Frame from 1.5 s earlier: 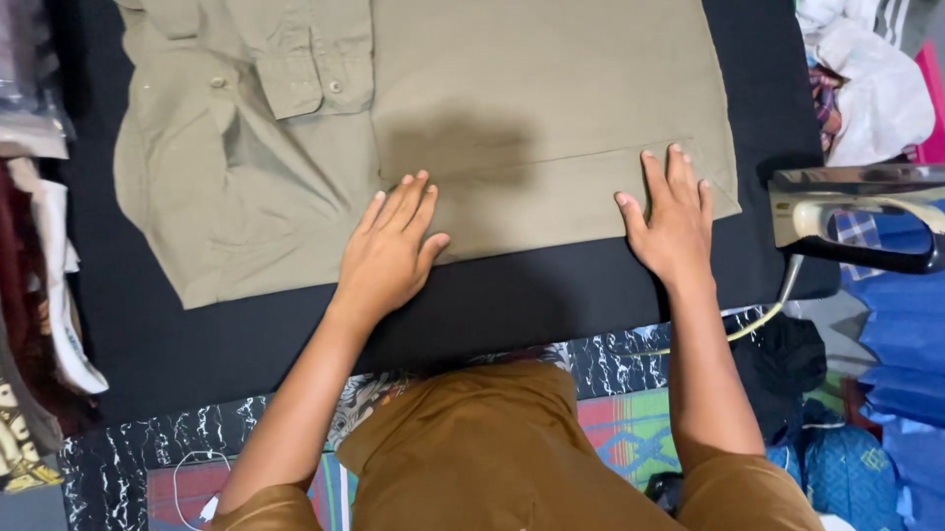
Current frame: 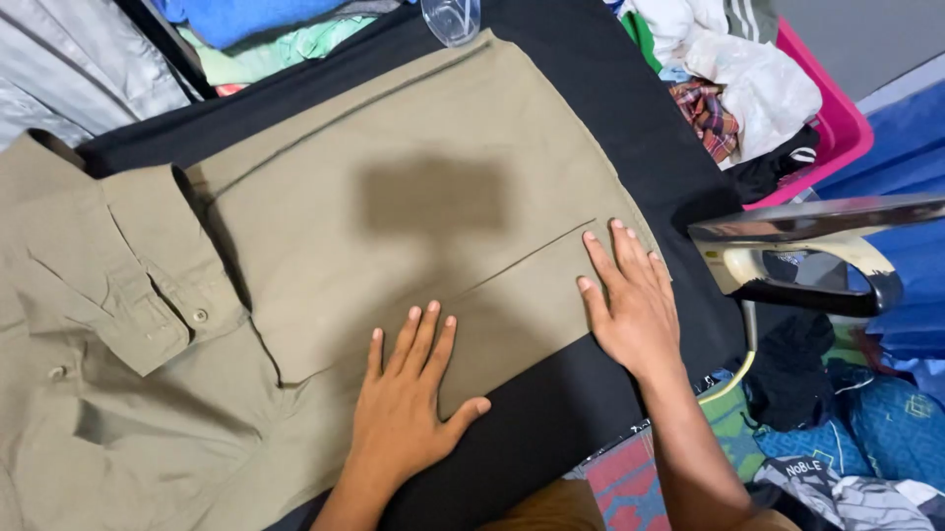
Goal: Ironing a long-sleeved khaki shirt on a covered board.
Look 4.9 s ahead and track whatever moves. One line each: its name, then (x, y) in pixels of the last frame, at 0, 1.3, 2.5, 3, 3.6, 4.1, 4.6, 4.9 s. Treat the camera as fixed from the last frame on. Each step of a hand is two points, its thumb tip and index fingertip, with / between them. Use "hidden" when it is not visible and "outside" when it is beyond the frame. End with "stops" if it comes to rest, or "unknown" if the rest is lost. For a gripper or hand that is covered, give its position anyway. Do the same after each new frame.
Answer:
chrome iron with black handle: (812, 251) (812, 251) (750, 244) (613, 320) (605, 320) (594, 320) (587, 326) (577, 338)
left hand: (486, 399)/(452, 320) (499, 455)/(487, 362) (502, 456)/(489, 366) (504, 464)/(489, 372) (513, 486)/(485, 385) (504, 453)/(476, 376) (484, 382)/(451, 311) (486, 393)/(449, 315)
right hand: (583, 282)/(588, 236) (511, 311)/(538, 243) (820, 244)/(791, 247) (584, 267)/(624, 274) (587, 254)/(631, 264) (562, 270)/(598, 258) (553, 286)/(590, 270) (541, 302)/(579, 285)

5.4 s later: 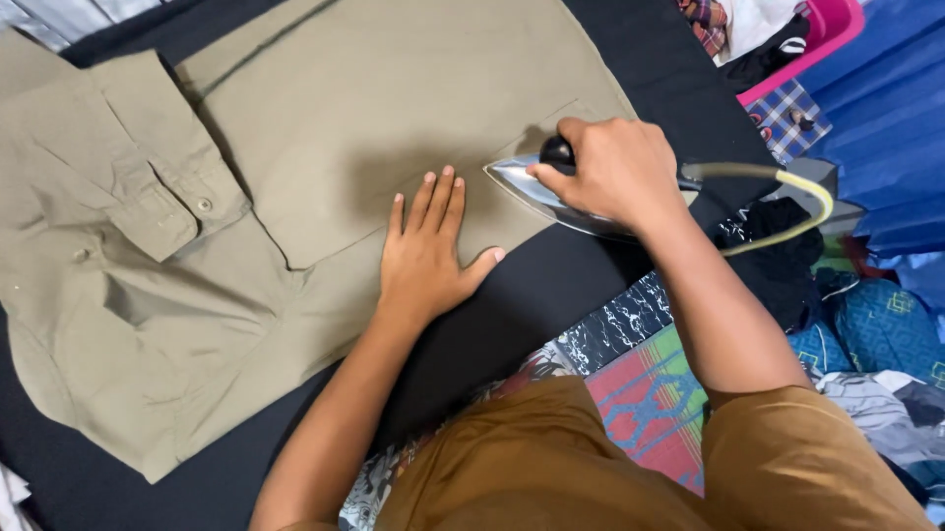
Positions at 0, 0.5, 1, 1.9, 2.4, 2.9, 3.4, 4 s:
chrome iron with black handle: (573, 184) (565, 181) (607, 161) (599, 148) (592, 182) (547, 178) (499, 193) (517, 197)
left hand: (498, 255)/(460, 181) (499, 254)/(453, 181) (495, 257)/(448, 184) (522, 315)/(503, 234) (518, 329)/(482, 250) (464, 294)/(440, 245) (416, 283)/(363, 224) (420, 281)/(368, 223)
right hand: (538, 167)/(573, 153) (524, 162)/(571, 150) (574, 109)/(625, 111) (574, 93)/(622, 99) (566, 172)/(602, 164) (519, 166)/(555, 160) (468, 176)/(507, 173) (479, 191)/(528, 183)

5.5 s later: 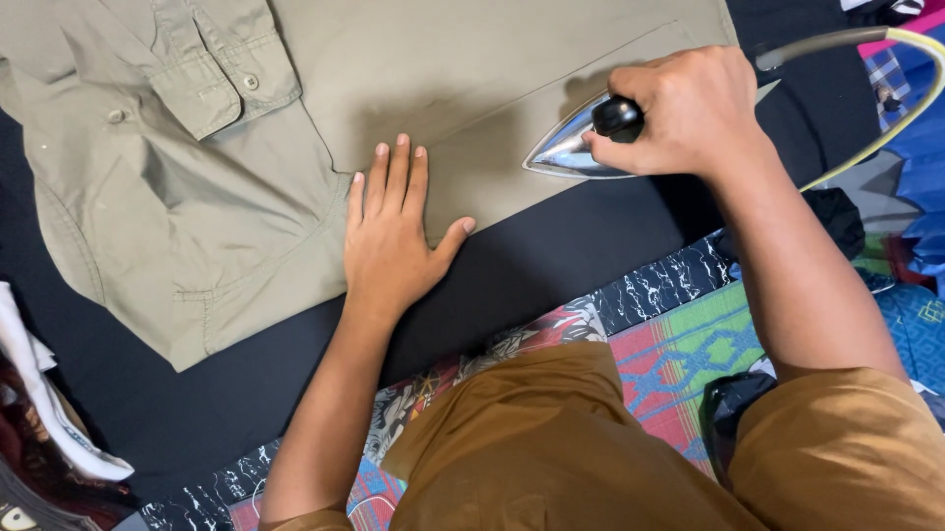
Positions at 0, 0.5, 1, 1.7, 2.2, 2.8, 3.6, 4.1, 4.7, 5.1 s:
chrome iron with black handle: (623, 136) (623, 135) (623, 134) (618, 127) (605, 123) (538, 166) (471, 170) (446, 177) (434, 183) (469, 175)
left hand: (469, 219)/(420, 149) (469, 220)/(420, 150) (469, 220)/(420, 151) (469, 223)/(417, 153) (467, 226)/(420, 170) (442, 257)/(384, 197) (427, 275)/(349, 213) (421, 279)/(323, 225) (412, 286)/(302, 240) (378, 307)/(274, 267)
right hand: (592, 129)/(643, 114) (592, 128)/(645, 115) (592, 128)/(644, 114) (587, 113)/(640, 106) (579, 107)/(631, 105) (501, 177)/(546, 152) (425, 175)/(472, 161) (399, 184)/(446, 164) (386, 190)/(431, 168) (431, 184)/(475, 159)

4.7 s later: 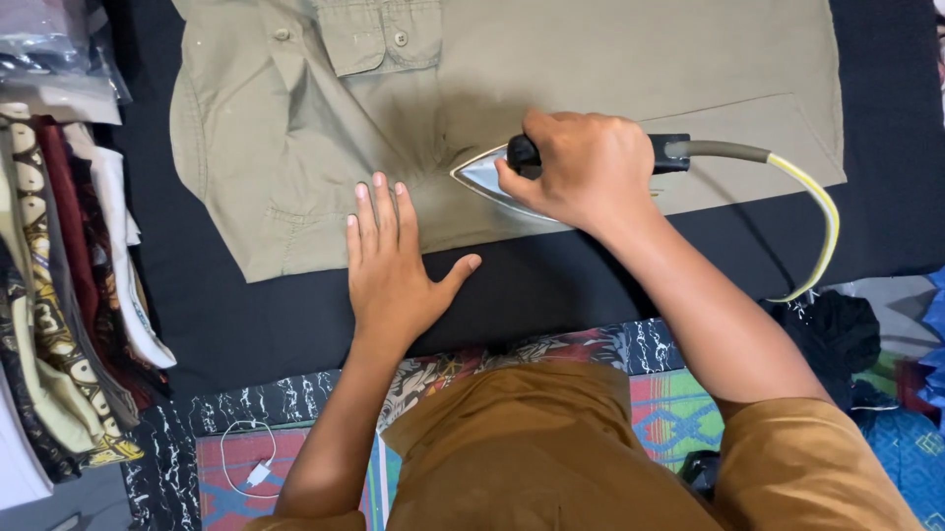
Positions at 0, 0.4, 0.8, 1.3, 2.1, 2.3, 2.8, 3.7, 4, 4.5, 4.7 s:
chrome iron with black handle: (543, 174) (576, 177) (564, 207) (547, 224) (480, 215) (453, 219) (409, 221) (298, 201) (306, 206) (399, 217) (482, 211)
left hand: (482, 263)/(399, 187) (444, 271)/(365, 202) (393, 268)/(314, 217) (338, 265)/(269, 227) (294, 267)/(233, 238) (289, 267)/(227, 236) (269, 269)/(209, 245) (253, 277)/(179, 263) (256, 274)/(183, 261) (253, 278)/(184, 263) (261, 275)/(195, 259)
right hand: (497, 166)/(546, 159) (538, 174)/(587, 165) (524, 220)/(575, 205) (508, 238)/(557, 223) (438, 243)/(479, 223) (410, 245)/(448, 225) (377, 252)/(415, 217) (242, 235)/(267, 198) (238, 239)/(268, 202) (349, 247)/(373, 214) (445, 232)/(478, 200)

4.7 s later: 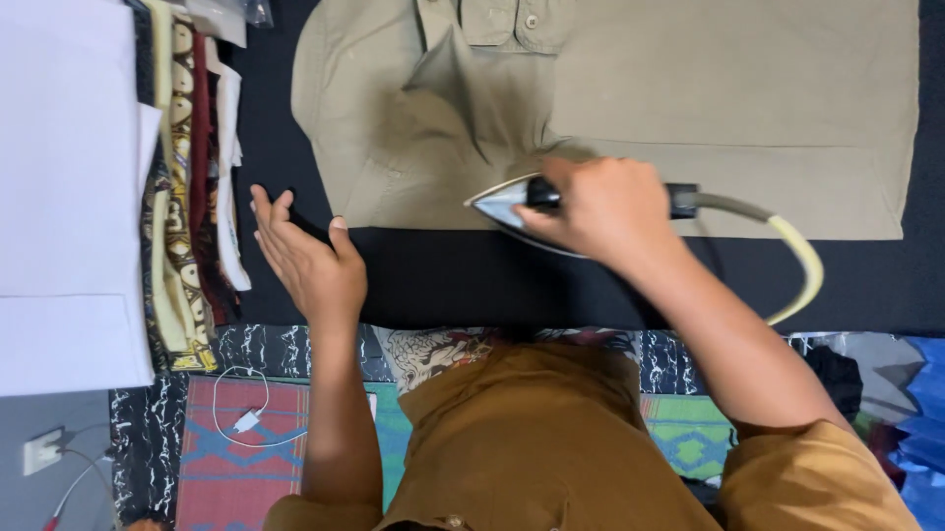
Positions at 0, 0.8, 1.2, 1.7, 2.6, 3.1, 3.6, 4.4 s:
chrome iron with black handle: (561, 204) (788, 226) (849, 230) (937, 244) outside outside outside outside
left hand: (338, 225)/(288, 195) (494, 224)/(453, 163) (571, 213)/(524, 139) (651, 240)/(641, 167) (646, 246)/(638, 173) (644, 247)/(632, 174) (640, 249)/(628, 176) (490, 249)/(462, 187)
right hand: (522, 217)/(558, 193) (679, 212)/(735, 214) (767, 195)/(822, 212) (873, 191)/(937, 226) outside outside outside (939, 270)/outside

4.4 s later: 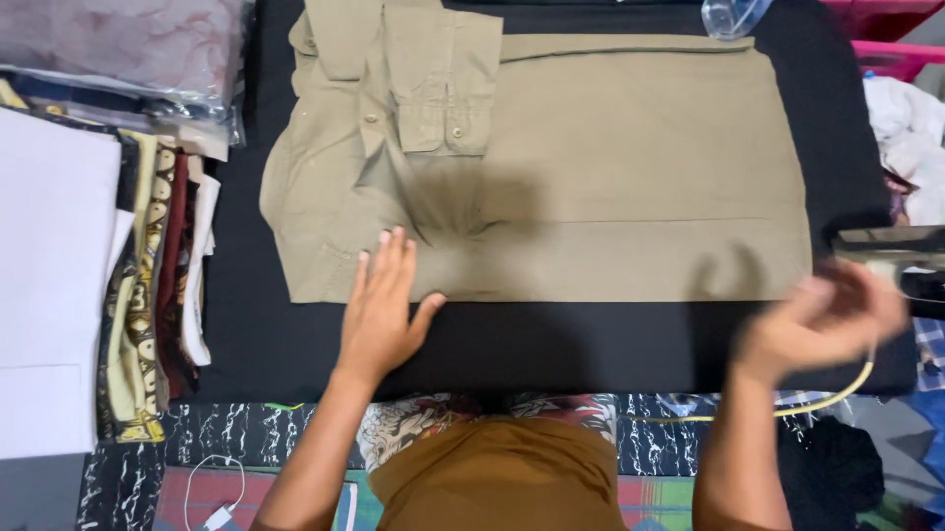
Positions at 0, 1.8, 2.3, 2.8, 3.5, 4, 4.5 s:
khaki long-sleeved shirt: (532, 165) (496, 165) (516, 167) stops
left hand: (441, 297)/(413, 243) (467, 268)/(459, 238) (435, 229)/(433, 217) (400, 251)/(381, 241) (368, 258)/(361, 246) (336, 253)/(338, 250) (331, 248)/(342, 245)

